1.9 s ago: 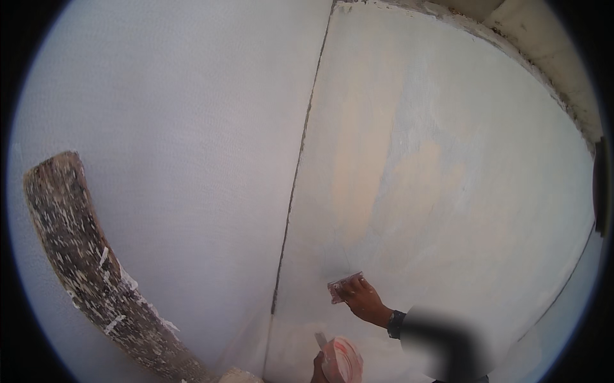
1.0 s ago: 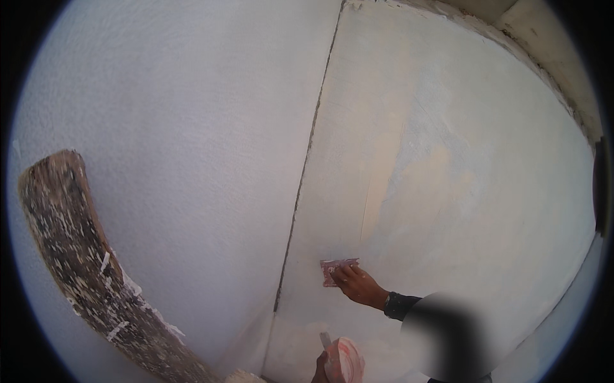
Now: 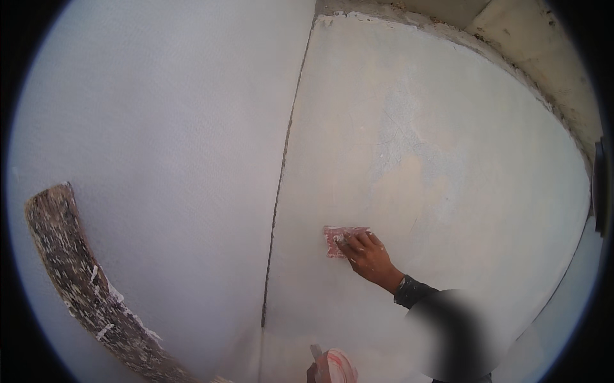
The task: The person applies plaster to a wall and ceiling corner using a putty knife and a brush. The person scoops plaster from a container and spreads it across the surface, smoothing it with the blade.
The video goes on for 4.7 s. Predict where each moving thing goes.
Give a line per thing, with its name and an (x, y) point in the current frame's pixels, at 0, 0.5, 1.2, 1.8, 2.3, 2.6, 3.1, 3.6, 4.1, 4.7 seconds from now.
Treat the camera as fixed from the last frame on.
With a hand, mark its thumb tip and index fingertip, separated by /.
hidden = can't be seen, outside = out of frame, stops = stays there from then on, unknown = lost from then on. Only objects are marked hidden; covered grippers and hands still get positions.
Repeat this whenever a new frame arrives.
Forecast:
pink plastic plaster scraper: (342, 240) (372, 181) (364, 223) (408, 60) (358, 229) (352, 306) (417, 40) (368, 310) (361, 382) (399, 369)
pink plaster container: (339, 368) (337, 367) (339, 365) (342, 361) (339, 365) (341, 365) (343, 360) (343, 367) (337, 375) (384, 368)
metal putty knife: (317, 353) (315, 352) (316, 353) (322, 352) (318, 354) (319, 353) (322, 353) (321, 355) (328, 362) (335, 369)
left hand: outside/(329, 357) (317, 362)/(334, 355) outside/(327, 356) (338, 373)/(334, 355) (334, 379)/(329, 357) outside/(331, 357) (322, 371)/(339, 355) (309, 363)/(339, 358) (307, 365)/(333, 356) (330, 357)/(341, 359)
right hand: (349, 254)/(339, 241) (385, 196)/(373, 180) (372, 240)/(362, 224) (415, 75)/(408, 61) (365, 245)/(355, 229) (363, 311)/(350, 302) (424, 54)/(418, 43) (376, 320)/(367, 309) (371, 382)/(359, 375) (414, 370)/(403, 365)

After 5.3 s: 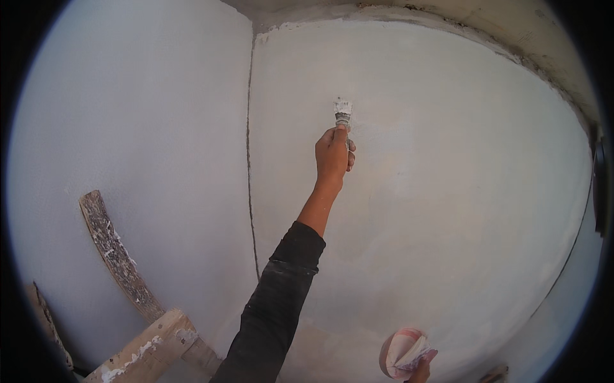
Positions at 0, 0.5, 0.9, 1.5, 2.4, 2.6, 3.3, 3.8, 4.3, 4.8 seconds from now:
pink plastic plaster scraper: (413, 356) (406, 353) (399, 355) (392, 354) (389, 351) (381, 351) (380, 359) (379, 355) (377, 356) (376, 359)
pink plaster container: (404, 352) (396, 350) (388, 353) (380, 352) (374, 348) (366, 349) (367, 356) (365, 353) (363, 354) (363, 358)
metal putty knife: (342, 118) (339, 92) (340, 90) (323, 107) (316, 125) (322, 178) (307, 157) (305, 147) (299, 131) (358, 165)
left hand: (345, 128)/(353, 135) (339, 97)/(346, 105) (339, 96)/(344, 102) (323, 115)/(331, 117) (313, 138)/(328, 141) (318, 187)/(331, 192) (308, 168)/(318, 172) (302, 155)/(311, 160) (298, 139)/(307, 145) (355, 173)/(359, 184)
right hand: (423, 358)/(424, 353) (413, 355)/(414, 350) (407, 356)/(410, 352) (399, 355)/(396, 350) (392, 350)/(391, 346) (387, 352)/(385, 348) (385, 359)/(383, 354) stops

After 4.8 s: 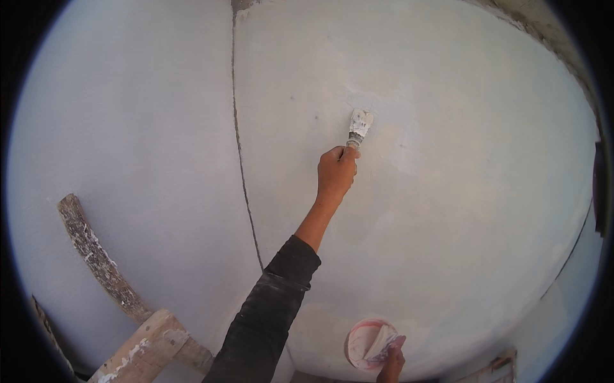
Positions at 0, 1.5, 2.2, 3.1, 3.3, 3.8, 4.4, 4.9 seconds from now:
pink plastic plaster scraper: (385, 346) (388, 349) (382, 333) (428, 335) (422, 333) (422, 330) (415, 332) (398, 331)
pink plaster container: (371, 345) (374, 349) (364, 335) (412, 335) (406, 333) (402, 332) (396, 339) (377, 336)
metal putty knife: (356, 136) (373, 111) (311, 315) (377, 185) (378, 168) (345, 298) (363, 322) (358, 305)
left hand: (353, 145)/(358, 158) (378, 134)/(385, 141) (315, 316)/(325, 319) (374, 191)/(385, 208) (376, 171)/(386, 188) (349, 299)/(356, 303) (352, 336)/(386, 330) (329, 335)/(370, 323)
right hand: (391, 345)/(389, 341) (396, 350)/(395, 342) (392, 334)/(384, 327) (437, 337)/(433, 329) (432, 336)/(427, 328) (429, 330)/(422, 324) (423, 333)/(417, 328) (407, 329)/(404, 323)

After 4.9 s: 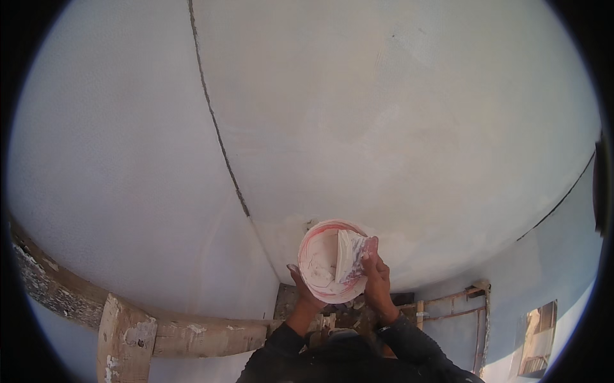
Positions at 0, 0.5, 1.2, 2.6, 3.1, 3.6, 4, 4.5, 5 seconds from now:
pink plastic plaster scraper: (355, 257) (420, 36) (415, 19) outside (358, 201) outside (337, 187) hidden (313, 108)
pink plaster container: (333, 261) (318, 265) (314, 266) (313, 264) (316, 269) (312, 266) hidden hidden hidden
metal putty knife: (310, 226) (290, 242) (287, 242) (286, 239) (291, 243) (285, 240) hidden hidden hidden
left hand: (284, 262)/(321, 245) (281, 264)/(310, 246) (287, 263)/(315, 243) (284, 265)/(312, 243) (302, 244)/(325, 240) (290, 247)/(316, 242) unknown
right hand: (365, 256)/(359, 248) (426, 64)/(426, 43) (432, 52)/(425, 28) (476, 1)/outside (366, 207)/(360, 190) (443, 6)/outside (346, 190)/(339, 174) unknown

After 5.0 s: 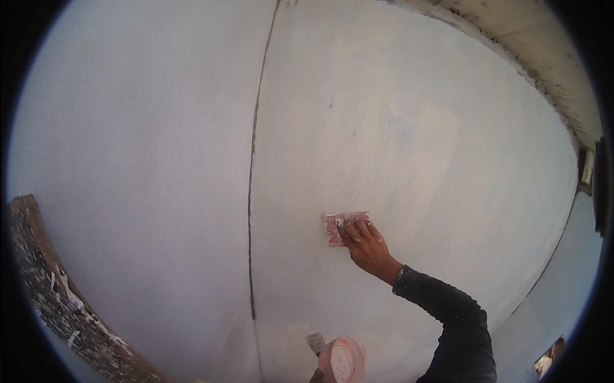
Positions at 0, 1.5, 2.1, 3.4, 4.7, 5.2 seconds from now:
pink plastic plaster scraper: (343, 228) (324, 123) (365, 49) (407, 19) (363, 224) (339, 179)
right hand: (352, 244)/(344, 228) (341, 136)/(331, 124) (383, 64)/(372, 53) (416, 26)/(407, 18) (385, 229)/(379, 211) (357, 196)/(351, 182)

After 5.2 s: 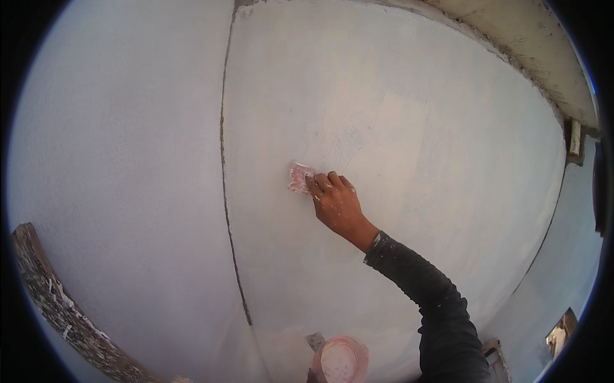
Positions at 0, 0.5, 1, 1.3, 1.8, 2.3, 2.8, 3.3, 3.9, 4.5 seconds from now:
pink plastic plaster scraper: (304, 178) (329, 221) (349, 31) (335, 259) (383, 27) (355, 222) (397, 76) (366, 180) (433, 95) (363, 311)
right hand: (325, 193)/(316, 180) (346, 221)/(333, 208) (368, 43)/(359, 34) (345, 270)/(336, 257) (399, 43)/(388, 31) (369, 237)/(359, 223) (414, 93)/(404, 78) (384, 193)/(373, 180) (442, 113)/(436, 99) (371, 316)/(366, 306)

